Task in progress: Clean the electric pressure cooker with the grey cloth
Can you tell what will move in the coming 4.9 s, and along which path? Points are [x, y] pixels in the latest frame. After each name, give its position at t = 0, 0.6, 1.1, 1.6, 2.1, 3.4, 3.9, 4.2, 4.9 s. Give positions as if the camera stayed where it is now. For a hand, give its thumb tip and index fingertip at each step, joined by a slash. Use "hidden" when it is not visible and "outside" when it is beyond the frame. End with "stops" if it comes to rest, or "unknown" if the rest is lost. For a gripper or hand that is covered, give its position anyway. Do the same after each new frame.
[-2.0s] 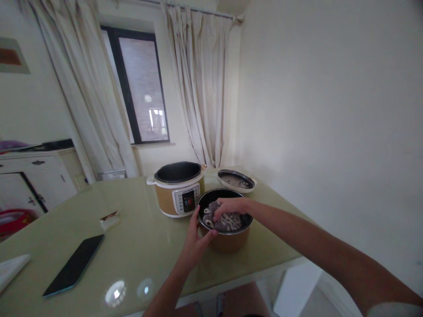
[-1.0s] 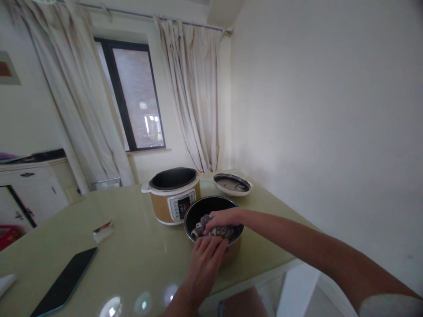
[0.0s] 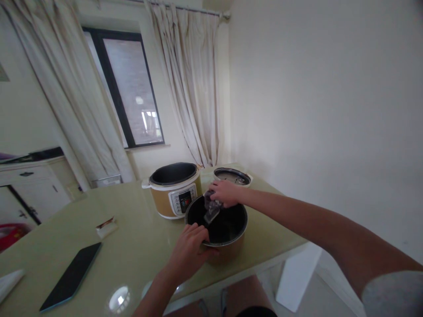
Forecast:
grey patterned cloth: [211, 207] [230, 218] [233, 207] [209, 214] [221, 213] [192, 235] [193, 242] [188, 237] [206, 255]
inner cooker pot: [217, 227] [216, 221] [216, 219] [219, 219] [221, 221] [223, 217] [224, 218] [220, 217] [218, 214]
left hand: [213, 245]/[206, 246] [223, 240]/[219, 239] [225, 235]/[219, 232] [226, 236]/[218, 236] [220, 224]/[209, 212] [186, 220]/[185, 214] [196, 234]/[189, 223] [190, 218]/[186, 213] [209, 245]/[196, 235]
right hand: [220, 205]/[214, 200] [234, 230]/[229, 212] [237, 216]/[232, 205] [208, 218]/[206, 215] [209, 203]/[206, 202] [220, 235]/[224, 235] [198, 236]/[206, 231] [212, 236]/[220, 232] [198, 227]/[205, 230]

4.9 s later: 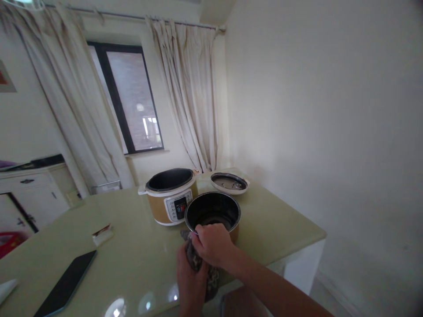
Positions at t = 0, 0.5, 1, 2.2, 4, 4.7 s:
grey patterned cloth: [200, 263] [191, 248] [198, 256] [193, 267] hidden [225, 255]
left hand: [204, 252]/[191, 243] [189, 232]/[184, 227] [197, 246]/[191, 236] [194, 259]/[184, 251] [219, 245]/[207, 255] [226, 235]/[222, 233]
right hand: [192, 235]/[199, 237] [211, 234]/[222, 240] [198, 236]/[210, 240] [217, 260]/[214, 242] unknown

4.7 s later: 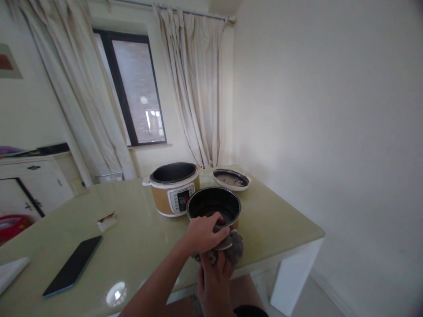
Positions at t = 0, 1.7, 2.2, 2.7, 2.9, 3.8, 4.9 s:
grey patterned cloth: [225, 247] [244, 204] [260, 210] [247, 215] [250, 221] [248, 228] [240, 206]
inner cooker pot: [214, 216] [217, 223] [217, 224] [218, 223] [218, 223] [216, 223] [215, 229]
left hand: [228, 229]/[223, 227] [222, 241]/[212, 245] [223, 241]/[212, 245] [224, 244]/[211, 246] [223, 243]/[211, 245] [223, 239]/[211, 243] [220, 251]/[204, 253]
right hand: [205, 265]/[201, 249] [250, 202]/[255, 189] [262, 202]/[263, 196] [243, 198]/[233, 202] [247, 206]/[239, 207] [245, 214]/[241, 211] [234, 202]/[230, 202]

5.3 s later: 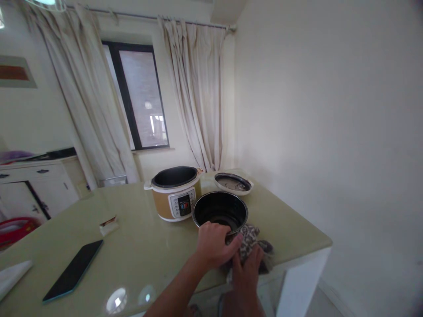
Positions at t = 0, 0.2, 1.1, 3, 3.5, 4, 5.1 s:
grey patterned cloth: [237, 239] [234, 261] [219, 260] [251, 212] [246, 237] [230, 259] [172, 279]
left hand: [240, 234]/[227, 241] [242, 233]/[228, 238] [235, 231]/[231, 227] [232, 238]/[223, 240] [238, 234]/[226, 234] [231, 294]/[233, 265] [163, 270]/[165, 249]

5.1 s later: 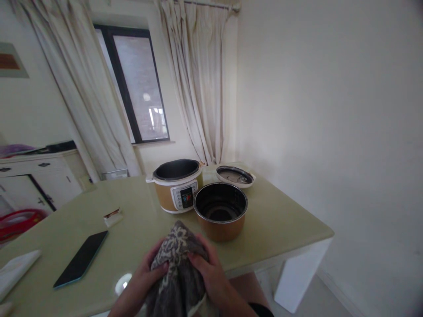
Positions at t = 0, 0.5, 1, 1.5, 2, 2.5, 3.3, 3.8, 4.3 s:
grey patterned cloth: [177, 269] [177, 262] [161, 252] [170, 231] [188, 227] [184, 235] [193, 224] [196, 240] [188, 223]
inner cooker pot: [221, 211] [221, 211] [221, 211] [221, 210] [220, 215] [220, 226] [226, 221] [227, 218] [221, 217]
left hand: [167, 260]/[168, 241] [163, 240]/[172, 230] [150, 271]/[175, 246] [175, 239]/[162, 226] [193, 224]/[183, 209] [188, 232]/[183, 221] [195, 222]/[192, 211] [199, 242]/[190, 229] [190, 223]/[188, 210]
right hand: [188, 254]/[190, 237] [185, 239]/[187, 225] [159, 246]/[160, 232] [197, 222]/[201, 212] [205, 229]/[215, 234] [216, 248]/[229, 251] [233, 242]/[246, 237] [220, 233]/[223, 231] [203, 238]/[213, 236]

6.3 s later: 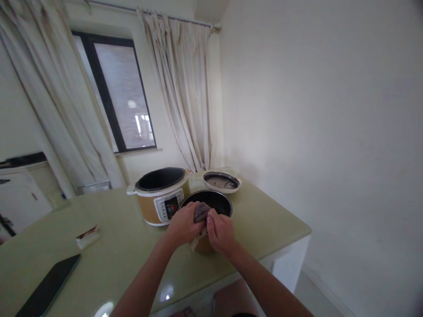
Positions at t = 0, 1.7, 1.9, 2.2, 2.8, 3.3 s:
grey patterned cloth: [201, 218] [215, 212] [203, 215] [216, 211] [215, 211] [209, 211]
inner cooker pot: [207, 220] [208, 210] [210, 210] [208, 208] stops
left hand: [202, 217]/[203, 211] [203, 213]/[200, 218] [199, 215]/[199, 216] [198, 210]/[197, 215] stops
right hand: [208, 216]/[206, 220] [218, 221]/[207, 203] [201, 228]/[200, 207] [221, 224]/[214, 207] [215, 222]/[210, 208] [206, 222]/[207, 210]

